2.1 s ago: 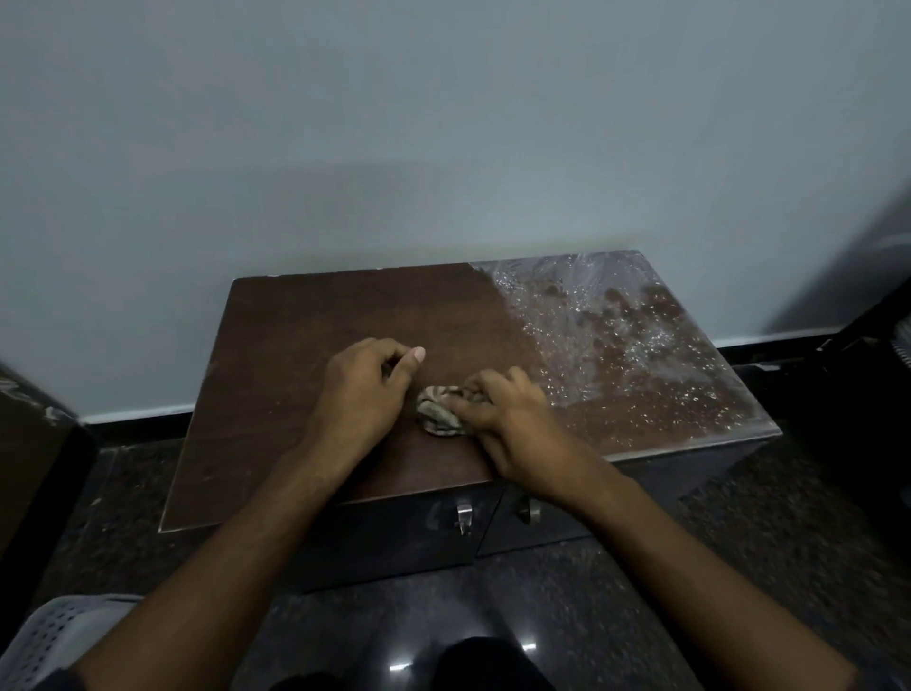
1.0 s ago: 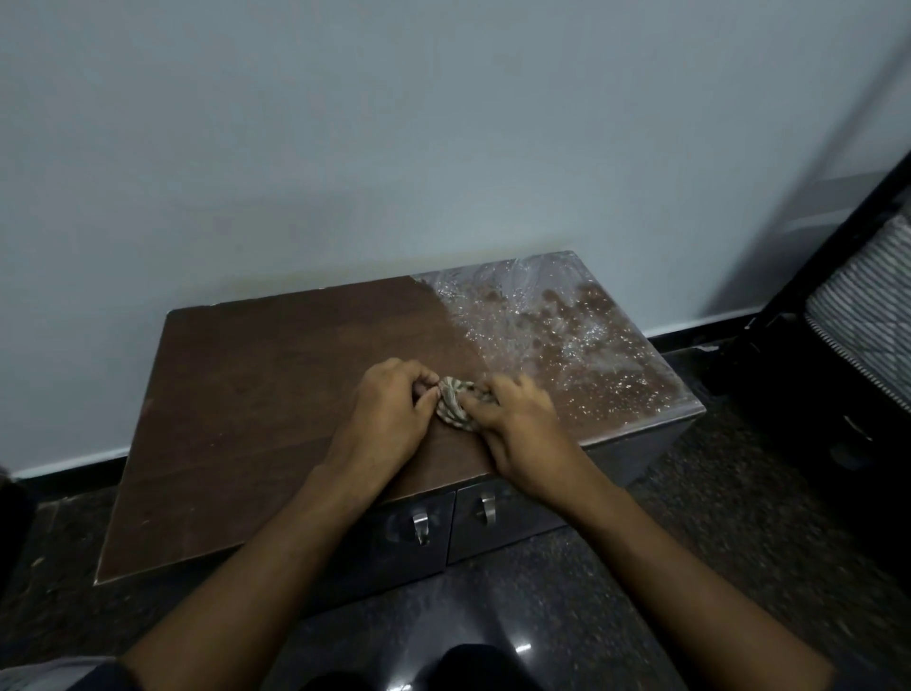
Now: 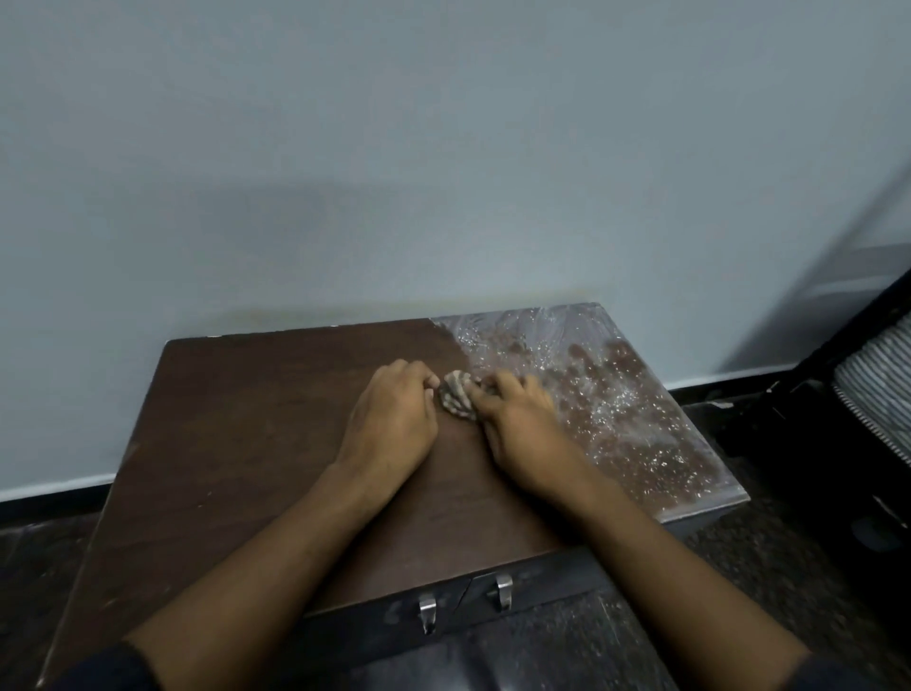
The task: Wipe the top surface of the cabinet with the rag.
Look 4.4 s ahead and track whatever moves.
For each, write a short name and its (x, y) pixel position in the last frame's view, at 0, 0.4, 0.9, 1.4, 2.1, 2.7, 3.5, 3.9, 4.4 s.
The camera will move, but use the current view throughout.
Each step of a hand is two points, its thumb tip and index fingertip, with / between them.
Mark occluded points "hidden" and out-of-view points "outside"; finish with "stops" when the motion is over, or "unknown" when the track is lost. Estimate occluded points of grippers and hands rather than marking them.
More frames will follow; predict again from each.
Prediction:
checkered rag: (458, 395) (447, 347) (419, 325) (441, 403) (490, 481) (489, 458) (538, 476) (540, 449) (516, 373)
left hand: (425, 389)/(436, 383) (410, 363)/(411, 352) (407, 361)/(410, 350) (410, 353)/(418, 346) (446, 398)/(441, 409) (473, 419)/(454, 445) (516, 436)/(517, 438) (501, 426)/(500, 430) (488, 390)/(485, 384)
right hand: (480, 406)/(463, 378) (465, 357)/(452, 332) (434, 335)/(423, 323) (462, 406)/(438, 388) (518, 488)/(485, 469) (508, 474)/(483, 445) (566, 499)/(541, 467) (562, 467)/(541, 433) (533, 381)/(517, 355)

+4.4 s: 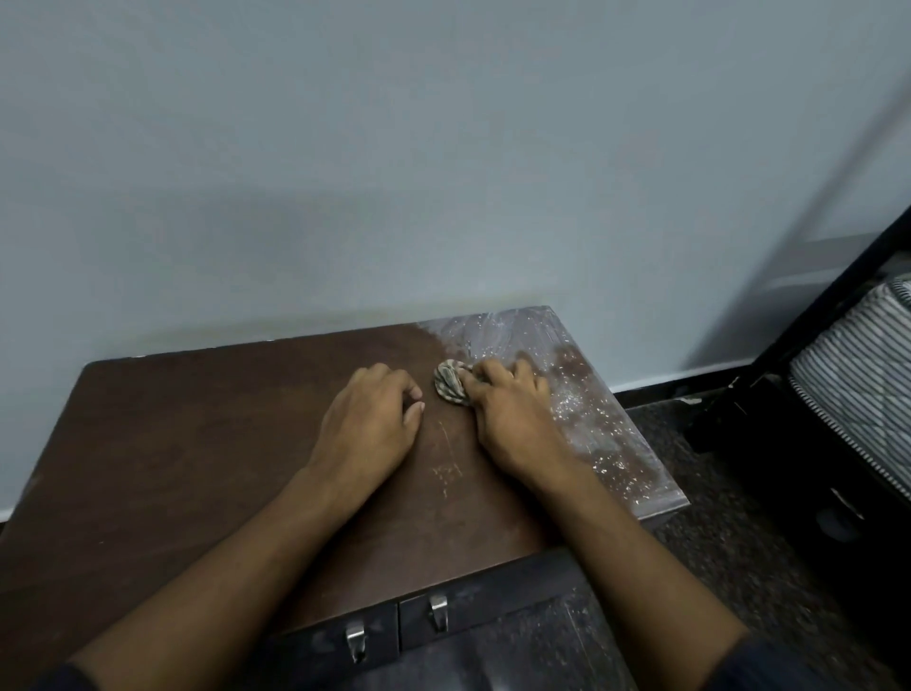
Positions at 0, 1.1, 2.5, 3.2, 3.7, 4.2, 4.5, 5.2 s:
checkered rag: (455, 382) (415, 319) (472, 478) (530, 474) (568, 482) (633, 447) (616, 476) (563, 401)
left hand: (422, 401)/(419, 395) (398, 364)/(396, 349) (443, 423)/(451, 419) (500, 467)/(510, 458) (535, 452)/(542, 448) (544, 443)/(552, 437) (540, 437)/(547, 431) (493, 399)/(499, 390)
right hand: (472, 390)/(458, 364) (434, 321)/(418, 309) (497, 496)/(472, 460) (549, 495)/(531, 455) (596, 510)/(573, 467) (656, 464)/(638, 433) (647, 503)/(622, 460) (583, 431)/(562, 396)

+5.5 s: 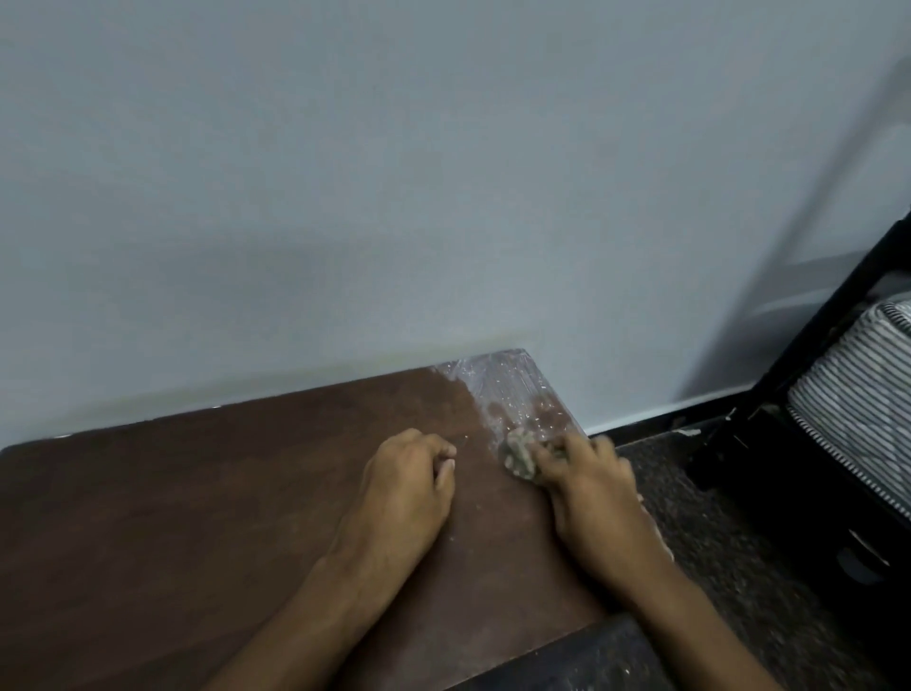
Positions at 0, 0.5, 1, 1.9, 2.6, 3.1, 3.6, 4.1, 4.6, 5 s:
checkered rag: (521, 456) (454, 393) (433, 375) (474, 368) (520, 371) (529, 398) (501, 356) (584, 483) (569, 544) (375, 650)
left hand: (449, 454)/(457, 444) (425, 415)/(430, 405) (422, 385)/(425, 382) (456, 385)/(450, 398) (493, 387)/(490, 376) (501, 409)/(501, 392) (483, 412)/(481, 390) (530, 499)/(533, 477) (459, 617)/(468, 584) outside/(289, 689)
right hand: (550, 481)/(523, 442) (470, 405)/(458, 379) (448, 384)/(438, 367) (489, 373)/(478, 356) (534, 380)/(524, 372) (545, 408)/(534, 391) (516, 359)/(504, 351) (604, 499)/(582, 471) (593, 591)/(578, 540) outside/(392, 624)

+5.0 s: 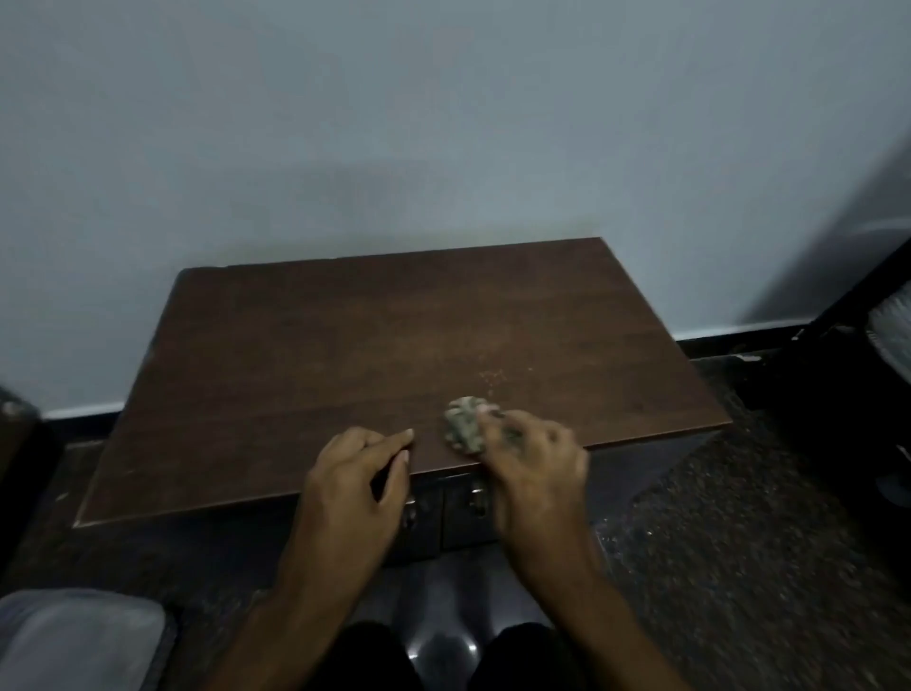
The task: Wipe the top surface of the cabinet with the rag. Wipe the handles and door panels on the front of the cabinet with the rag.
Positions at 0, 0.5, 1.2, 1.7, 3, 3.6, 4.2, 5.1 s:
checkered rag: (471, 426) (221, 478) (216, 491) (347, 471) (414, 543) (395, 615) (416, 572) (394, 558)
left hand: (403, 458)/(413, 433) (191, 533)/(194, 499) (149, 523)/(144, 500) (278, 510)/(276, 501) (378, 545)/(373, 510) (386, 549)/(395, 549) (397, 555)/(393, 546) (361, 529)/(356, 517)
right hand: (507, 475)/(485, 410) (217, 524)/(223, 465) (268, 524)/(243, 471) (388, 499)/(369, 468) (413, 541)/(423, 524) (409, 576)/(412, 540) (413, 536)/(421, 530) (417, 516)/(419, 501)

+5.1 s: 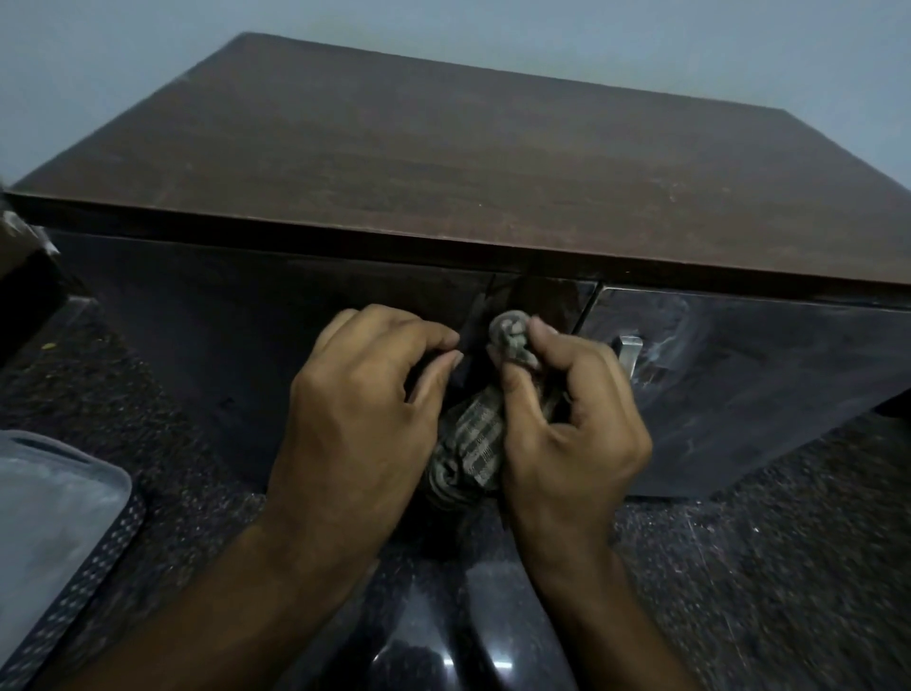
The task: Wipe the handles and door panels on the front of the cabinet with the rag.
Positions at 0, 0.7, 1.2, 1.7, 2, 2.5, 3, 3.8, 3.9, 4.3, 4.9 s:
checkered rag: (484, 420) (483, 430) (484, 442) (493, 440) (500, 452) (494, 459) (509, 443) (489, 476) (495, 481) (495, 486) (468, 444)
left hand: (449, 355)/(444, 336) (457, 365)/(455, 351) (461, 373)/(459, 360) (457, 377)/(452, 365) (457, 379)/(455, 364) (458, 381)/(455, 342) (464, 358)/(461, 349) (468, 352)/(464, 345) (469, 354)/(466, 347) (467, 356)/(465, 345) (445, 371)/(451, 351)
right hand: (527, 366)/(541, 335) (527, 394)/(528, 379) (532, 379)/(543, 379) (540, 367)/(553, 354) (551, 373)/(557, 368) (546, 361)/(531, 349) (544, 360)/(537, 349) (530, 375)/(520, 363) (532, 374)/(519, 362) (538, 374)/(532, 362) (494, 353)/(498, 335)

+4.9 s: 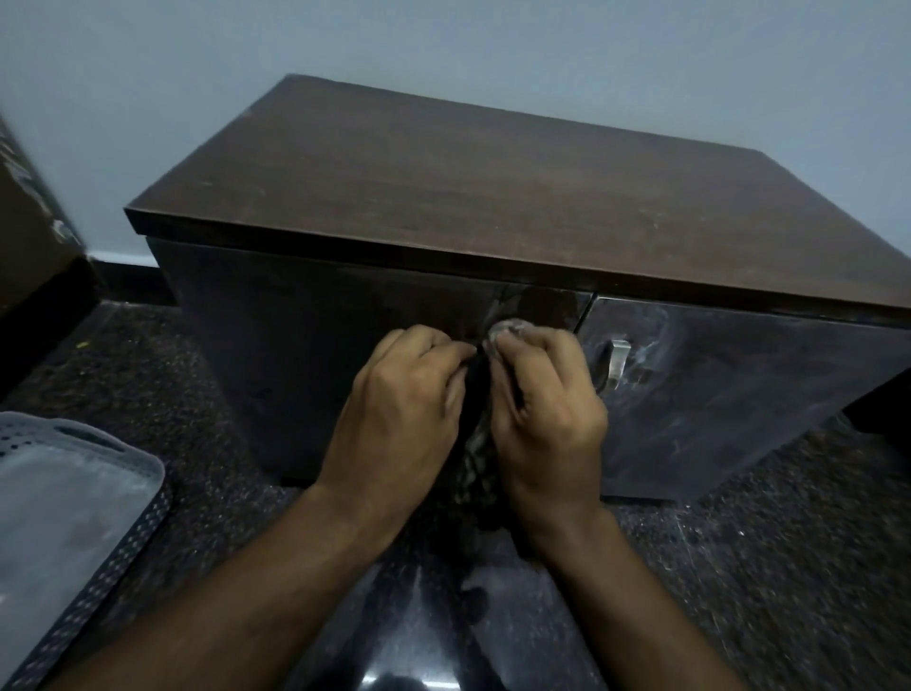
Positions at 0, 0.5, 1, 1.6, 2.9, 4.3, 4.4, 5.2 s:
checkered rag: (481, 427) (468, 442) (469, 446) (492, 421) (503, 451) (509, 442) (500, 458) (512, 430)
left hand: (462, 365)/(467, 349) (461, 368)/(458, 338) (453, 384)/(454, 340) (474, 386)/(476, 336) (474, 401)/(493, 338) (470, 405)/(490, 338) (471, 406)/(491, 339) (483, 403)/(496, 331)
right hand: (505, 351)/(508, 336) (500, 372)/(493, 347) (497, 363)/(492, 351) (511, 367)/(533, 339) (546, 382)/(526, 372) (538, 390)/(543, 393) (527, 410)/(530, 409) (557, 355)/(559, 346)

